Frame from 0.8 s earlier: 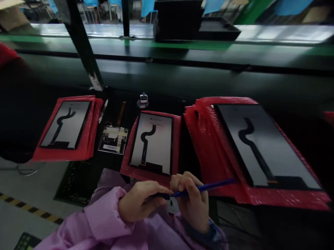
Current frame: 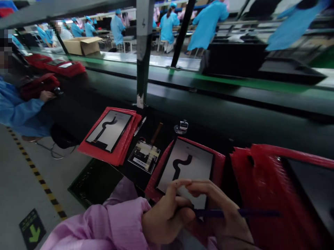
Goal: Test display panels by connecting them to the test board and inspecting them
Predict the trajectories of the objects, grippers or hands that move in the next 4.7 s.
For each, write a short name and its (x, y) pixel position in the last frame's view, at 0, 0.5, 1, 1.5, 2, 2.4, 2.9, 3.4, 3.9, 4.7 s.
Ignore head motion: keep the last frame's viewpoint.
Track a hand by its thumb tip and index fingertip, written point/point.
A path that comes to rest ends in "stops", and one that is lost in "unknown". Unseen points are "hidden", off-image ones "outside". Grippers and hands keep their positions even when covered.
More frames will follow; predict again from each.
blue pen: (232, 213) (226, 167) hidden hidden hidden hidden hidden hidden hidden hidden
orange test board flex cable: (157, 133) (157, 133) (157, 133) (157, 133) (157, 133) (158, 129) (160, 123) (163, 125) (165, 132) (169, 139)
left hand: (194, 213)/(191, 185) (197, 208)/(186, 173) (172, 217)/(169, 194) (165, 196)/(168, 190) (171, 184)/(172, 177) (157, 138)/(154, 129) (164, 125)/(160, 120) (168, 125)/(165, 124) (168, 130)/(167, 134) (171, 138)/(170, 141)

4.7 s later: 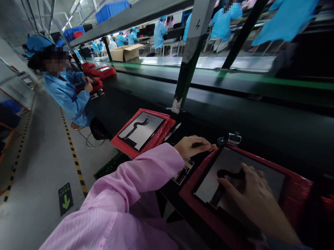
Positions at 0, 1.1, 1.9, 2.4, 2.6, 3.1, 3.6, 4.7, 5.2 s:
display panel with black ribbon cable: (239, 189) (239, 189) (239, 189) (239, 189) (239, 189) (239, 189) (239, 189) (239, 189) (239, 181)
orange test board flex cable: (210, 149) (212, 154) (213, 160) (215, 162) (216, 161) (206, 155) (196, 149) (203, 143) (203, 143)
left hand: (213, 148)/(211, 152) (215, 154)/(210, 157) (214, 160)/(210, 163) (218, 162)/(211, 163) (221, 165)/(212, 164) (217, 172)/(217, 172) (189, 152)/(193, 148) (178, 173)/(189, 171) (198, 188)/(206, 181)
right hand: (222, 177)/(238, 162) (271, 167)/(232, 167) (224, 167)/(222, 173) (223, 167)/(222, 174) (223, 167)/(223, 174) (220, 176)/(219, 179) (238, 176)/(238, 171) (306, 179)/(304, 174) (259, 222)/(267, 220)

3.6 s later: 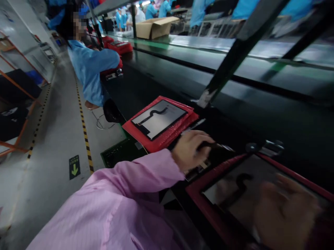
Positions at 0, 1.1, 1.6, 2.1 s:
display panel with black ribbon cable: (261, 205) (261, 205) (258, 188) (264, 200)
orange test board flex cable: (217, 147) (228, 141) stops
left hand: (207, 148)/(212, 144) (187, 167)/(199, 167) (206, 185)/(218, 180) (213, 194)/(206, 186)
right hand: (261, 183)/(261, 178) outside (268, 231)/(276, 231) outside

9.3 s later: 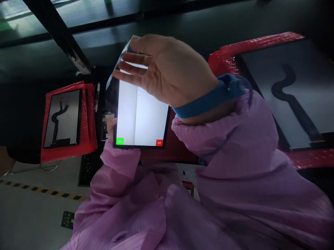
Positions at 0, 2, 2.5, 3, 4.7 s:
display panel with black ribbon cable: (142, 108) hidden hidden (162, 98) hidden

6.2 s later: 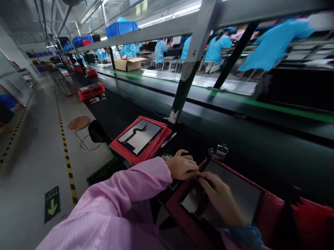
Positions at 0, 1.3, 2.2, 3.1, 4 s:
display panel with black ribbon cable: (222, 198) (222, 198) (222, 198) (222, 198) (261, 206)
red bubble wrap sleeve: (223, 205) (223, 205) (223, 205) (223, 205) (259, 212)
orange test board flex cable: hidden (194, 167) (193, 166) (191, 154) (191, 143)
left hand: (198, 174)/(194, 174) (196, 169)/(194, 171) (195, 166)/(192, 170) (199, 160)/(201, 153) (205, 194)/(199, 180)
right hand: (198, 177)/(197, 181) (200, 173)/(198, 176) (197, 170)/(196, 173) (255, 176)/(247, 174) outside/(319, 186)

